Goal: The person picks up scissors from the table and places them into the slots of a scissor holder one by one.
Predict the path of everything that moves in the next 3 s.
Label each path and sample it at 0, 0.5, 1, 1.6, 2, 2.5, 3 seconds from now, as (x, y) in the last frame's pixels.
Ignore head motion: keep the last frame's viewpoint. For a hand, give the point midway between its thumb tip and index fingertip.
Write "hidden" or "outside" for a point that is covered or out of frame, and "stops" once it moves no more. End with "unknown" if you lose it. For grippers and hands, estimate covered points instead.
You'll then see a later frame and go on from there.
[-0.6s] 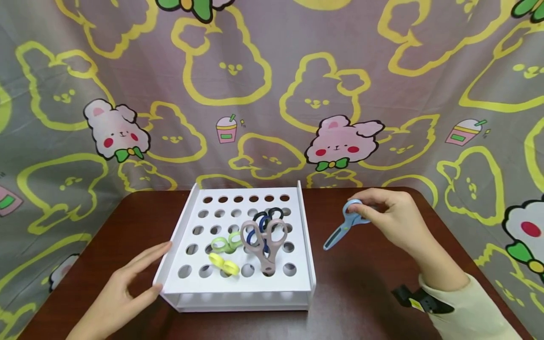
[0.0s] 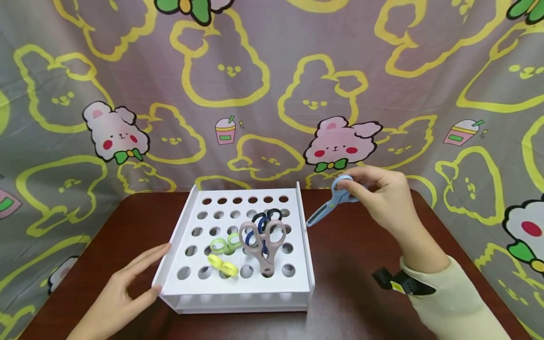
light blue scissors: (332, 200) (316, 191) (292, 180) (258, 195) (246, 202) (240, 213) (235, 225)
right hand: (339, 183) (322, 173) (297, 163) (258, 178) (246, 186) (241, 202) (234, 219)

